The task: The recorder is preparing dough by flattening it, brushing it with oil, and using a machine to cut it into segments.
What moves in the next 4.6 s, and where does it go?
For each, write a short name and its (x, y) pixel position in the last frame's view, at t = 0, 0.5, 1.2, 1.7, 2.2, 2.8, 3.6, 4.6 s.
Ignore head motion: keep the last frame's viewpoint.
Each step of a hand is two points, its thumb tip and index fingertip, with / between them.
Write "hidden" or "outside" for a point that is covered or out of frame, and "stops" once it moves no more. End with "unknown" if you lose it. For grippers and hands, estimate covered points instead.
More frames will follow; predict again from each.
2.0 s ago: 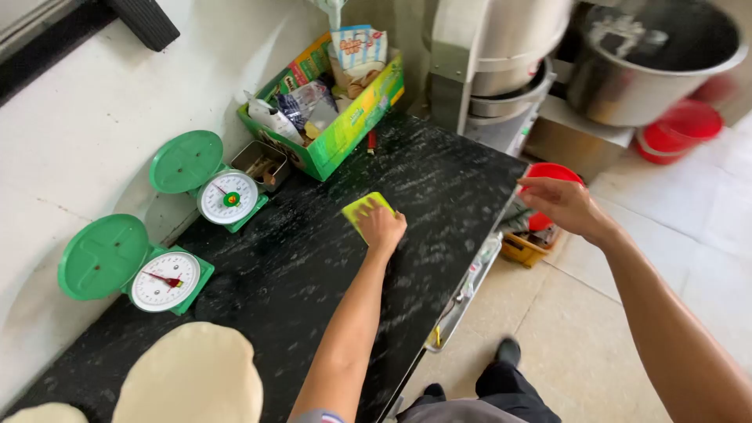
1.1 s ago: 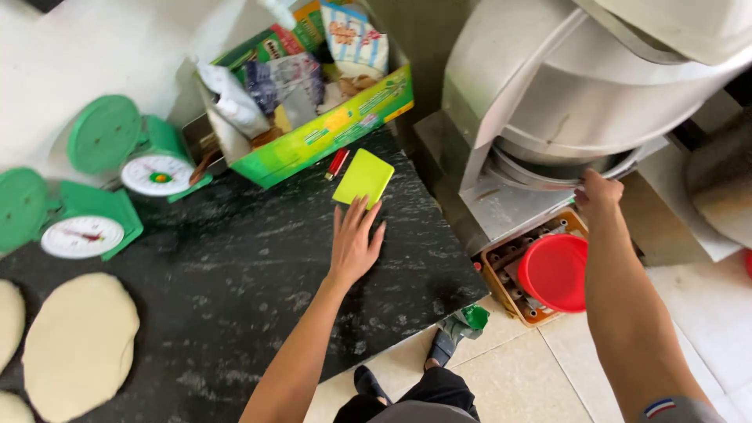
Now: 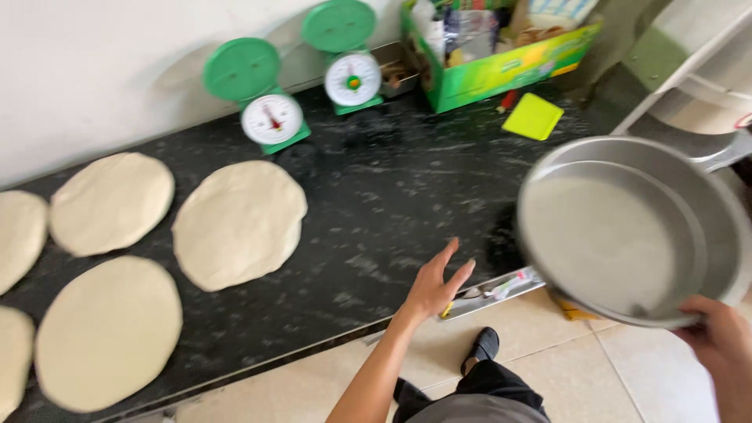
round metal pan: (631, 230) (396, 231) (392, 232) (391, 229) (387, 218) (372, 219) (366, 217) (364, 220)
wooden pastry brush: (397, 78) (397, 78) (395, 61) (406, 35) (427, 27) (439, 187) (397, 251) (366, 260)
left hand: (467, 267)/(450, 239) (335, 269)/(314, 245) (320, 271)/(310, 261) (320, 272)/(310, 263) (320, 259)/(312, 255) (322, 233)/(321, 234) stops
right hand: (681, 303)/(678, 303) (479, 240)/(484, 239) (399, 69)/(400, 61) (404, 16)/(413, 26) (446, 16)/(447, 21) (431, 185)/(440, 183) (400, 231)/(413, 234) (368, 249)/(379, 248)

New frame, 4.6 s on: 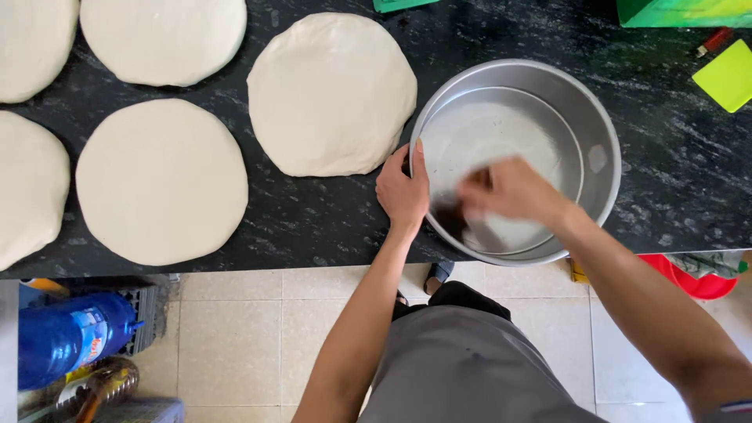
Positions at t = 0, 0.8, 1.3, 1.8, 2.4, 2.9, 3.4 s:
round metal pan: (515, 162) (512, 159) (508, 163) (497, 176) (516, 157) (524, 173) (524, 173)
wooden pastry brush: (464, 200) (493, 203) (581, 173) (602, 10) hidden hidden outside
left hand: (419, 145)/(410, 145) (418, 143)/(409, 142) (415, 145)/(406, 144) (408, 149)/(400, 150) (415, 141)/(402, 139) (337, 165)/(325, 151) (215, 166)/(180, 148)
right hand: (470, 187)/(475, 188) (494, 195)/(492, 191) (574, 127)/(586, 140) outside/(617, 13) (502, 74)/(499, 53) (498, 102)/(509, 79) (299, 113)/(298, 73)

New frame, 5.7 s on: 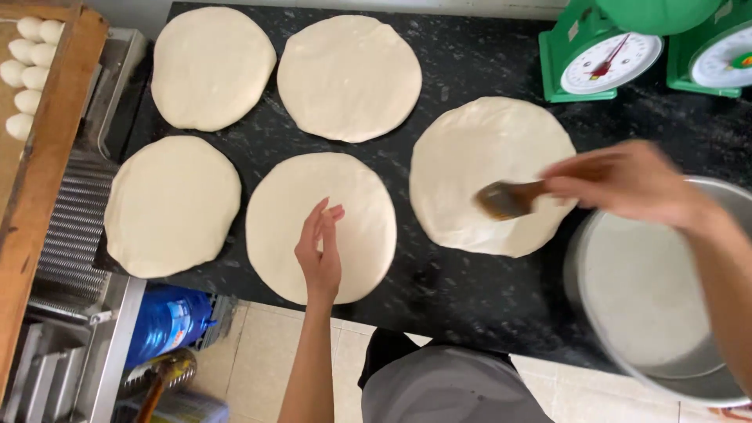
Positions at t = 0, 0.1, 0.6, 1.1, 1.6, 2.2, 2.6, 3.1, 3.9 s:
wooden pastry brush: (535, 189) (505, 172) (480, 191) (576, 156) (487, 167) (318, 195) (397, 158) (437, 178) (313, 23)
left hand: (328, 219)/(327, 201) (324, 229)/(322, 211) (410, 214)/(407, 193) (532, 149)/(522, 106) (450, 248)/(447, 204) (290, 292)/(286, 275) (374, 226)/(357, 189) (404, 292)/(416, 256) (314, 224)/(296, 188)
right hand: (561, 178)/(557, 172) (518, 157)/(519, 151) (491, 204)/(485, 194) (585, 170)/(585, 158) (516, 156)/(517, 155) (330, 192)/(327, 183) (420, 166)/(416, 158) (469, 190)/(464, 180) (334, 41)/(342, 47)

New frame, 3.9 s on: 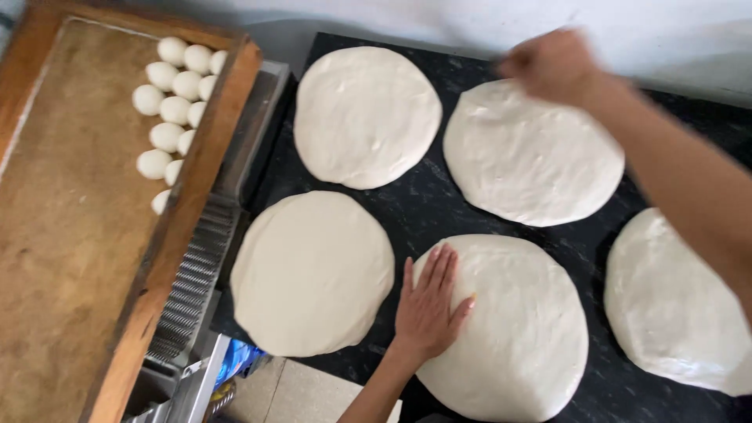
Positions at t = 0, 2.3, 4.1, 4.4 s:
wooden pastry brush: (512, 66) (607, 167) hidden hidden
flat round dough disc: (313, 273) (287, 253) (267, 333) outside
left hand: (473, 301)/(451, 253) (243, 192)/(214, 181) (241, 338)/(266, 282) unknown
right hand: (509, 75)/(513, 80) (565, 199)/(551, 180) (306, 333)/(308, 274) outside/(437, 413)

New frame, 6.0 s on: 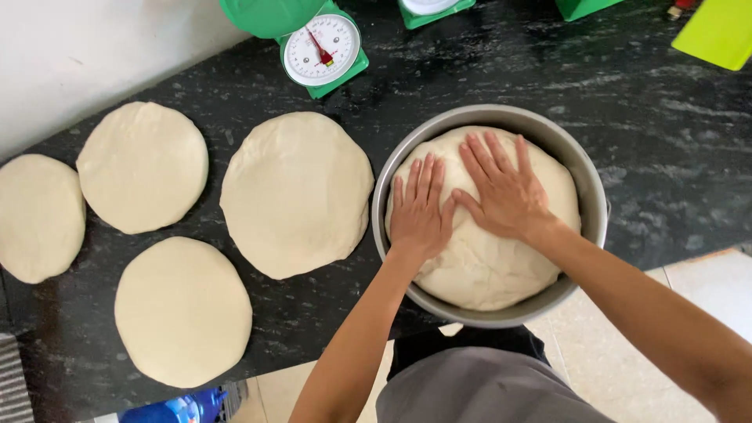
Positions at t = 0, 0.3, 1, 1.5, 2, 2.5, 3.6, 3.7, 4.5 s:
flat round dough disc: (484, 219) (488, 220) (490, 223) (483, 230) (480, 230) (482, 221) (501, 230) (498, 227) (513, 235)
left hand: (451, 201)/(438, 162) (453, 201)/(438, 164) (463, 207)/(448, 168) (452, 192)/(436, 156) (454, 195)/(436, 158) (496, 206)/(500, 166) (503, 225)/(493, 180) (514, 196)/(514, 154) (495, 181)/(499, 144)
right hand: (456, 196)/(465, 145) (465, 184)/(465, 141) (441, 192)/(435, 148) (451, 189)/(452, 143) (474, 191)/(492, 141) (501, 193)/(536, 153) (541, 145)/(547, 105) (528, 169)/(546, 128) (505, 183)/(529, 141)

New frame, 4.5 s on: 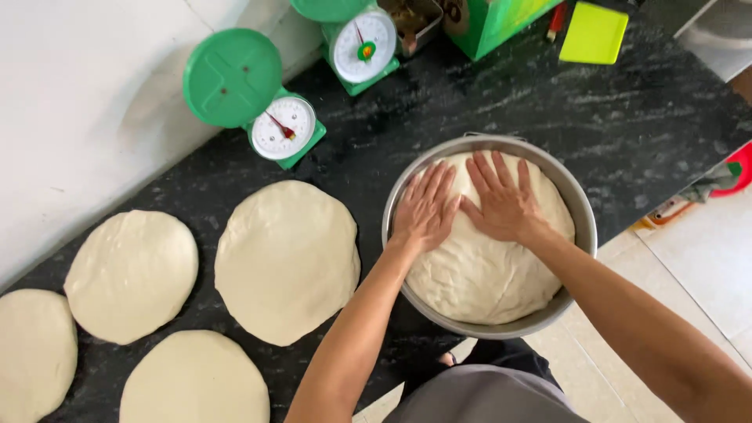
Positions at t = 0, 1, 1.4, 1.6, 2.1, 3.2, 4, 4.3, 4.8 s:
round metal pan: (489, 236) (489, 236) (489, 236) (479, 223) (482, 235) (482, 235) (482, 235) (482, 235) (468, 242)
flat round dough disc: (484, 237) (474, 233) (476, 231) (476, 226) (479, 238) (474, 238) (481, 234) (474, 238) (468, 236)
left hand: (454, 194)/(449, 164) (450, 220)/(449, 189) (413, 170)/(395, 138) (424, 177)/(407, 148) (481, 267)/(453, 227) (476, 204)/(478, 168) (480, 184)/(479, 155) (467, 184)/(465, 156) (358, 206)/(376, 175)
right hand: (464, 194)/(473, 156) (468, 221)/(469, 179) (526, 195)/(528, 160) (574, 216)/(583, 198) (466, 155)/(452, 125) (489, 216)/(505, 178) (471, 197)/(484, 159) (467, 201)/(473, 169) (419, 250)/(415, 211)

